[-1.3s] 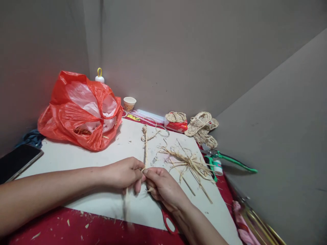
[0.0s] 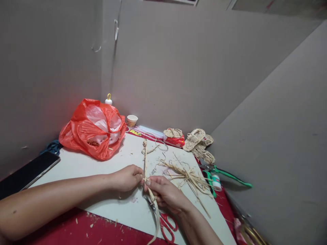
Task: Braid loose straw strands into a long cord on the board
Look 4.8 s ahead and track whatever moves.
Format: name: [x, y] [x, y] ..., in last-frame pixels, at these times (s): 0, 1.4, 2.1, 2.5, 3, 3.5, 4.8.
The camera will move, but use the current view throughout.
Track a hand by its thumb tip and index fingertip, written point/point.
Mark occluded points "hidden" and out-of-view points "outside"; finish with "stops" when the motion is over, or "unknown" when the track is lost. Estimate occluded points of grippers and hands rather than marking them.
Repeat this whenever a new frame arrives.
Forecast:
bunch of loose straw: [187, 176] [187, 176] [187, 176] [187, 176] [187, 176] [185, 175] [202, 158]
right hand: [146, 181]/[147, 190] [144, 191]/[142, 198] [166, 177]/[168, 189] [188, 189]/[190, 193] [205, 180]/[205, 184] [188, 161]/[192, 165] [216, 149]/[222, 148]

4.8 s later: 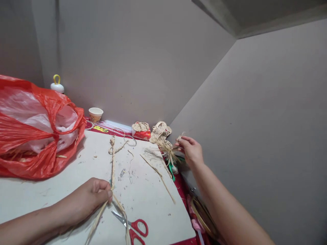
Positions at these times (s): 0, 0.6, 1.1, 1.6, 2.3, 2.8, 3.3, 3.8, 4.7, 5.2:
bunch of loose straw: [166, 150] [164, 151] [163, 155] [163, 156] [162, 147] [151, 157] [145, 154] [158, 143] [144, 154] [144, 154]
right hand: [176, 141]/[180, 139] [179, 135]/[182, 137] [182, 136]/[184, 140] [173, 166]/[176, 168] [177, 148]/[175, 148] [174, 145]/[172, 145] [146, 151]/[147, 153] [176, 130]/[173, 135] [162, 177]/[156, 173] [140, 171]/[141, 176]

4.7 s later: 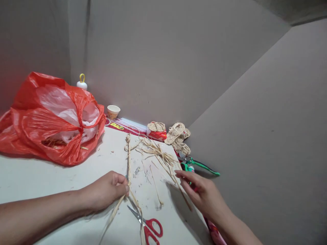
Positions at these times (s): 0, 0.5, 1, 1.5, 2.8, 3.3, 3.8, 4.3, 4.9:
braided straw cord: [129, 174] [128, 172] [125, 178] [122, 177] [124, 177] [124, 177] [125, 176] [125, 175] [122, 177]
red-handled scissors: [147, 225] [147, 225] [147, 225] hidden [211, 244] [137, 208] [134, 206] [137, 204] [162, 199]
single straw strand: [156, 189] [158, 188] outside [117, 239] hidden hidden hidden hidden hidden
left hand: [132, 190]/[127, 197] [131, 190]/[126, 197] [132, 191]/[125, 196] [130, 194]/[126, 199] [127, 191]/[123, 196] [128, 195]/[122, 194] stops
right hand: [180, 180]/[173, 174] [155, 170]/[156, 175] [129, 202]/[131, 202] [116, 191]/[120, 196] outside [139, 222]/[147, 220] [133, 216]/[143, 225] [137, 212]/[148, 225] [171, 209]/[173, 211]

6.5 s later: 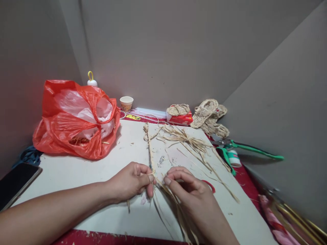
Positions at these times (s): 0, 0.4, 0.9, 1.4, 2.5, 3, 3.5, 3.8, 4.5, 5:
braided straw cord: [152, 162] [152, 161] [151, 162] [151, 162] [147, 166] [148, 169] [150, 174] [151, 170] [151, 168] [152, 165]
left hand: [160, 177]/[154, 184] [159, 178]/[156, 186] [158, 177]/[155, 187] [158, 173]/[152, 185] [148, 177]/[145, 189] [145, 187]/[144, 198] [146, 192]/[147, 183] [152, 184]/[152, 188] [151, 182]/[149, 193] [155, 183]/[152, 192]
right hand: [166, 178]/[168, 186] [158, 178]/[163, 188] [155, 178]/[158, 191] [153, 177]/[158, 186] [146, 179]/[156, 192] [146, 183]/[158, 190] [147, 189]/[151, 192] [150, 186]/[152, 195] [151, 183]/[155, 195] [152, 186]/[158, 198]

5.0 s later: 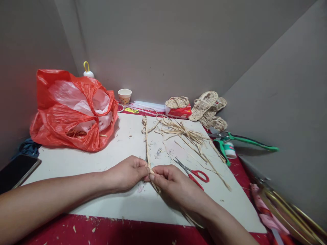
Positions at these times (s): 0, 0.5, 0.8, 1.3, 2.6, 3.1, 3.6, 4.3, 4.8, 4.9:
braided straw cord: [148, 157] [147, 157] [147, 157] [147, 158] [148, 163] [149, 174] [146, 170] [149, 167] [149, 163] [149, 163]
left hand: [151, 173]/[147, 181] [148, 173]/[145, 182] [148, 173]/[144, 183] [151, 175]/[149, 183] [148, 186]/[150, 183] [128, 196]/[132, 202] [150, 186]/[152, 189] [154, 179]/[151, 188] [154, 178]/[150, 186] [153, 177]/[149, 185]
right hand: [148, 176]/[154, 187] [152, 176]/[159, 190] [145, 180]/[152, 195] [147, 189]/[155, 202] [145, 175]/[160, 189] [147, 184]/[153, 192] unknown

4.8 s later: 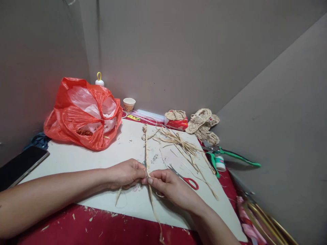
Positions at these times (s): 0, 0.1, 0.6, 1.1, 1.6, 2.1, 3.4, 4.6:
bunch of loose straw: [180, 144] [180, 144] [180, 144] [180, 144] [180, 144] [180, 144] [180, 144] [183, 134]
right hand: [146, 179]/[148, 189] [148, 178]/[150, 188] [151, 178]/[153, 190] [144, 191]/[150, 204] [163, 157]/[165, 169] [200, 156]/[198, 156] [222, 171]/[218, 164] [187, 130]/[188, 129]

